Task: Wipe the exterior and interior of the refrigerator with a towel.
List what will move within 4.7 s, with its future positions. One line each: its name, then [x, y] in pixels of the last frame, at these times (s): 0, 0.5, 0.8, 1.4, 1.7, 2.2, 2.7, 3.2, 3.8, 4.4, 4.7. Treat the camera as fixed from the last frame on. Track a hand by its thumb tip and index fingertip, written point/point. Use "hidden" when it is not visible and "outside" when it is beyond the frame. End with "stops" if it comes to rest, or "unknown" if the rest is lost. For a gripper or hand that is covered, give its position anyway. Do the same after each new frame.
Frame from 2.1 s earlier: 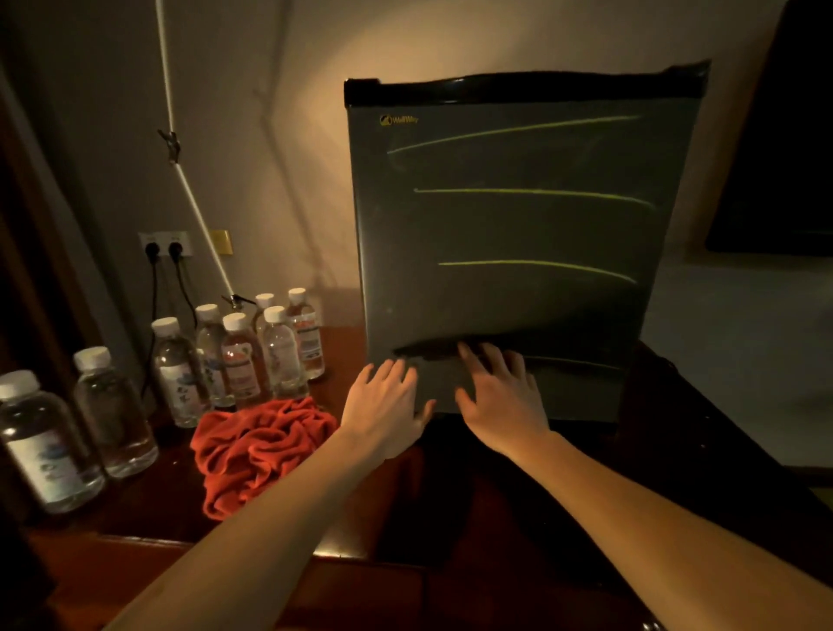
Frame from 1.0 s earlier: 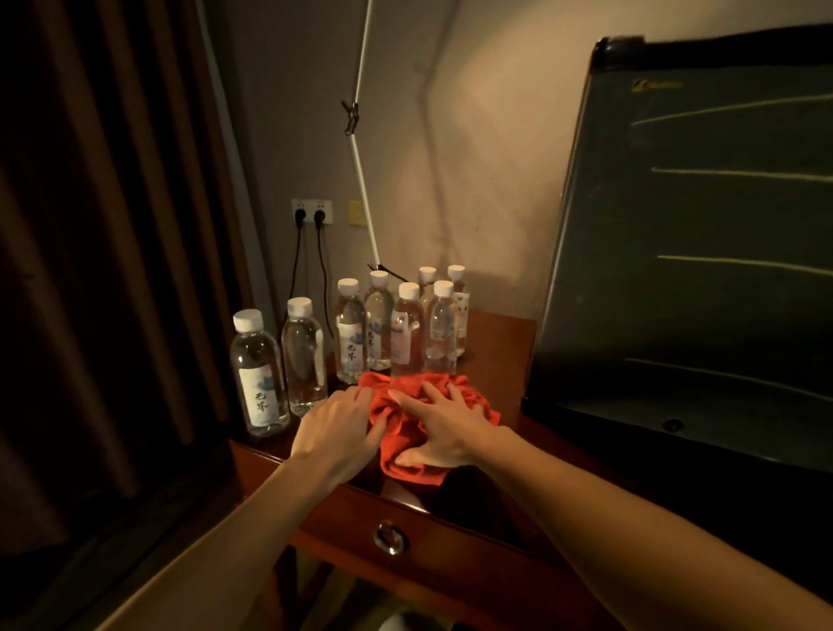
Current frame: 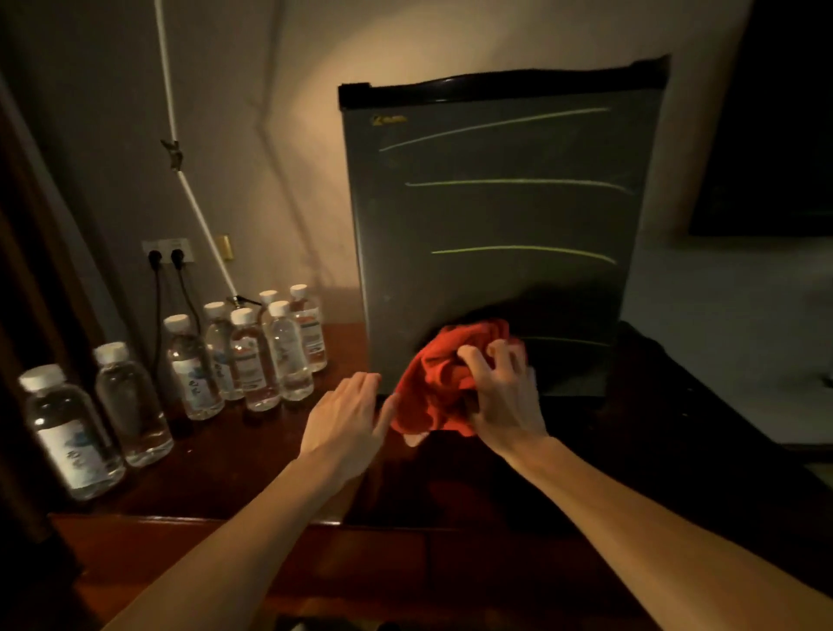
red towel: [450, 377] [453, 351] [470, 358] [576, 355] [522, 358] [441, 269] [585, 294] [509, 275] [430, 229] [608, 231] [549, 251]
left hand: [396, 396]/[380, 385] [417, 387]/[405, 373] [439, 382]/[427, 372] [510, 380]/[495, 352] [469, 378]/[457, 348] [416, 333]/[404, 313] [481, 341]/[473, 300] [453, 306]/[444, 274] [403, 271]/[389, 227] [484, 268]/[477, 223] [470, 281]/[463, 236]
right hand: [457, 414]/[461, 355] [426, 380]/[416, 363] [455, 388]/[447, 355] [542, 367]/[557, 311] [523, 385]/[504, 340] [433, 276]/[420, 251] [586, 299]/[597, 247] [498, 282]/[495, 233] [426, 246]/[397, 189] [597, 237]/[611, 165] [515, 263]/[529, 208]

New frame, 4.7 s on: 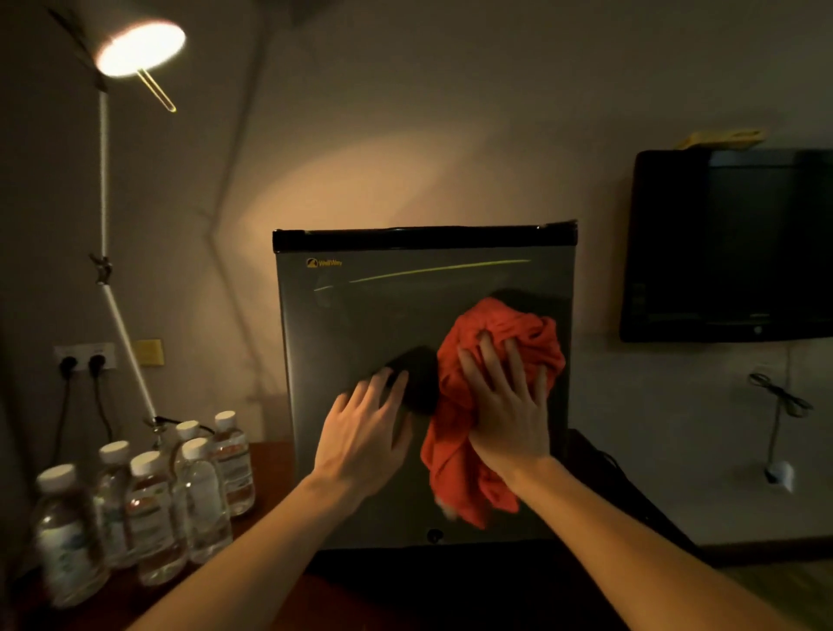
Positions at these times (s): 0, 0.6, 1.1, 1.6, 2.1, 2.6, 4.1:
red towel: [487, 393] [351, 346] [513, 332] [395, 403] [502, 435] [499, 404] [449, 224]
left hand: [407, 425]/[400, 375] [316, 387]/[304, 348] [390, 393]/[381, 350] [345, 431]/[336, 388] [418, 450]/[410, 399] [458, 411]/[452, 376] [373, 193]/[372, 196]
right hand: [454, 405]/[465, 347] [346, 348]/[320, 309] [500, 331]/[504, 271] [397, 407]/[377, 378] [511, 466]/[480, 403] [477, 412]/[478, 352] [448, 198]/[456, 196]

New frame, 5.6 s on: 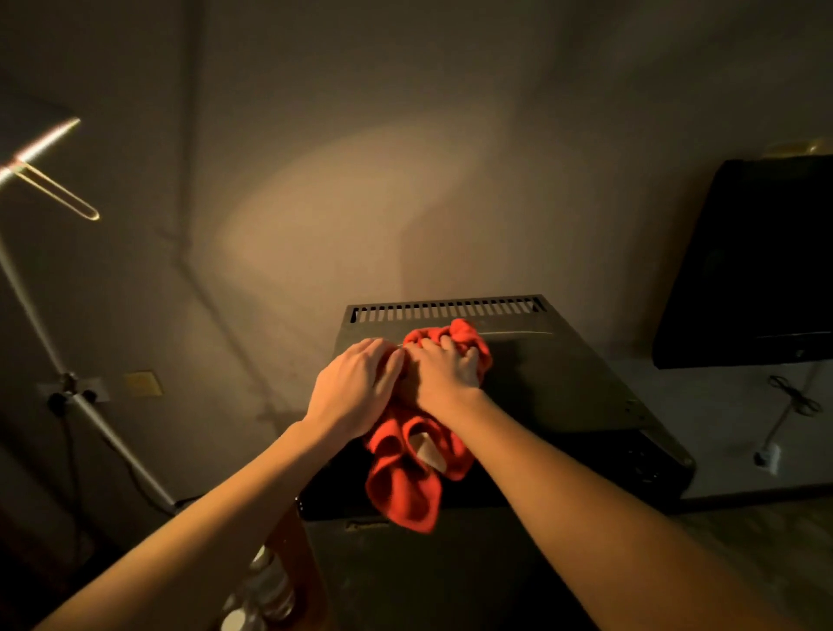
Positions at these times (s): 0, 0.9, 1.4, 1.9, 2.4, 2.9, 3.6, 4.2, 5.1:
red towel: [423, 414] [555, 420] [421, 394] [438, 356] [508, 362] [543, 356] [576, 365] [566, 355] [668, 386]
left hand: [401, 352]/[396, 356] [550, 382]/[547, 338] [390, 368]/[392, 341] [396, 345]/[397, 328] [436, 353]/[433, 348] [494, 356]/[483, 346] [524, 370]/[515, 371] [528, 363]/[510, 370] [675, 389]/[647, 397]
right hand: [406, 379]/[406, 345] [560, 372]/[558, 352] [397, 360]/[403, 341] [440, 337]/[446, 324] [466, 359]/[482, 324] [516, 352]/[518, 325] [553, 368]/[542, 343] [542, 359]/[566, 343] [664, 385]/[647, 359]

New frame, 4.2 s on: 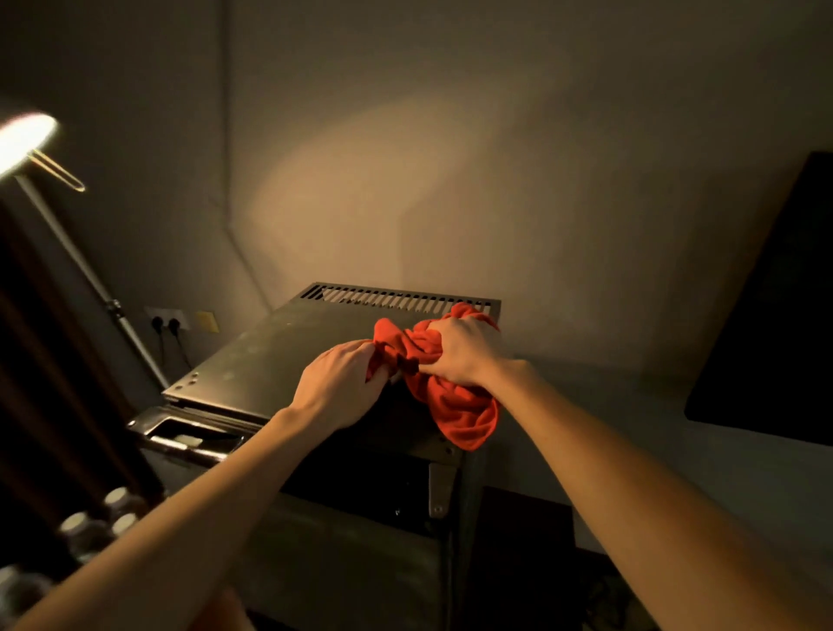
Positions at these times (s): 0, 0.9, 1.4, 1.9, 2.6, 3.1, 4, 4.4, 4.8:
red towel: [440, 367] [522, 427] [531, 416] [511, 440] [495, 409] [468, 486] [470, 501] [472, 533] [484, 489]
left hand: [389, 366]/[372, 369] [490, 431]/[468, 431] [515, 464]/[499, 445] [542, 521]/[498, 485] [517, 530]/[480, 492] [509, 555]/[472, 529] [518, 611]/[481, 581] [525, 603]/[489, 579] [515, 588]/[485, 561]
right hand: [412, 366]/[442, 355] [506, 425]/[507, 391] [533, 406]/[513, 375] [500, 451]/[498, 398] [493, 421]/[488, 374] [480, 531]/[462, 508] [476, 555]/[469, 508] [486, 540]/[468, 546] [489, 506]/[477, 460]

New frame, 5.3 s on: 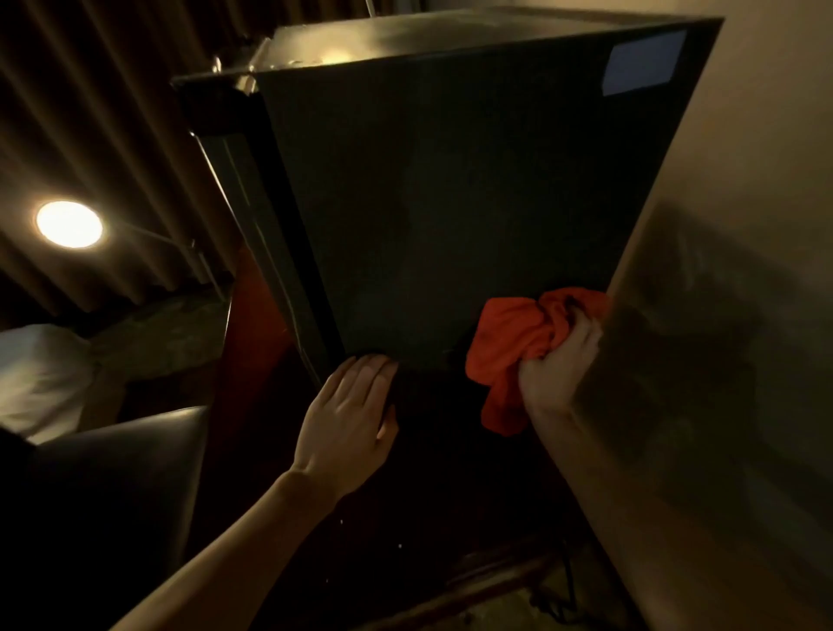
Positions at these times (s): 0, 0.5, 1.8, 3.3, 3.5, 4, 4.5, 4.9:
red towel: [526, 345] [402, 398] [247, 226] [332, 443] [281, 352] [251, 289] [321, 448] [327, 485]
left hand: [390, 413]/[386, 367] [367, 440]/[357, 400] [233, 340]/[192, 272] [276, 444]/[269, 384] [244, 380]/[233, 323] [188, 327]/[175, 257] [246, 398]/[243, 333] [252, 400]/[253, 336]
right hand: [542, 325]/[573, 309] [399, 401]/[412, 371] [210, 275]/[215, 158] [333, 436]/[324, 400] [285, 352]/[288, 301] [244, 320]/[239, 258] [325, 441]/[317, 416] [339, 456]/[336, 421]

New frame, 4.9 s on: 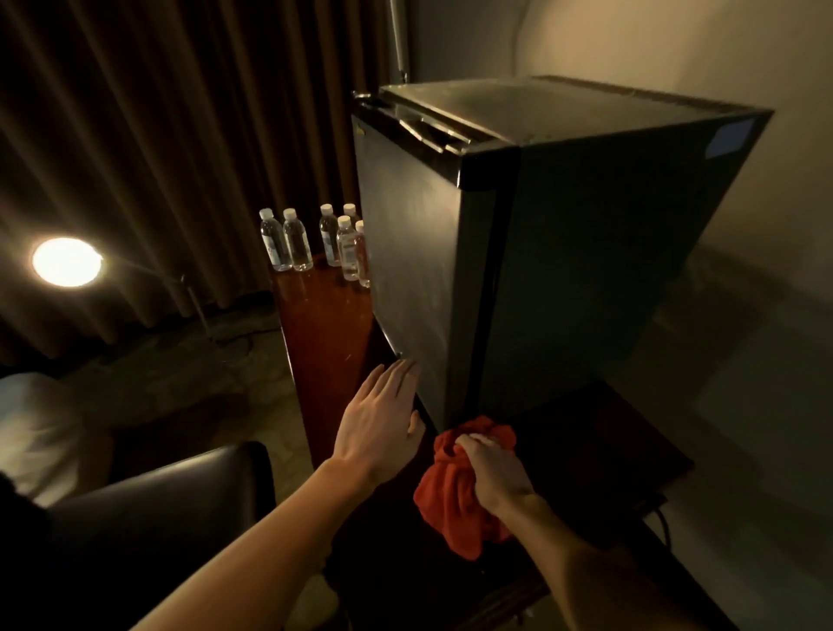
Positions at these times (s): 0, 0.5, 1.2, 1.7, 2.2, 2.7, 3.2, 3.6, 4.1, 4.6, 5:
red towel: [463, 485] [497, 312] [531, 142] [499, 128] [480, 122] [475, 123] [461, 87] [449, 79] [403, 85] [348, 84] [340, 96]
left hand: [424, 409]/[418, 353] [422, 281]/[427, 215] [456, 98]/[460, 75] [399, 95]/[407, 88] [437, 86]/[449, 86] [441, 60]/[467, 71] [453, 44]/[460, 56] [435, 49]/[443, 54] [373, 59]/[382, 68] [348, 85]/[358, 95] [348, 111]/[368, 120]
right hand: [471, 458]/[456, 428] [516, 290]/[532, 259] [540, 59]/[540, 71] [506, 87]/[497, 73] [468, 113]/[490, 56] [487, 88]/[492, 50] [478, 47]/[480, 37] [465, 44]/[465, 39] [409, 55]/[409, 45] [352, 72]/[361, 62] [333, 94]/[350, 101]

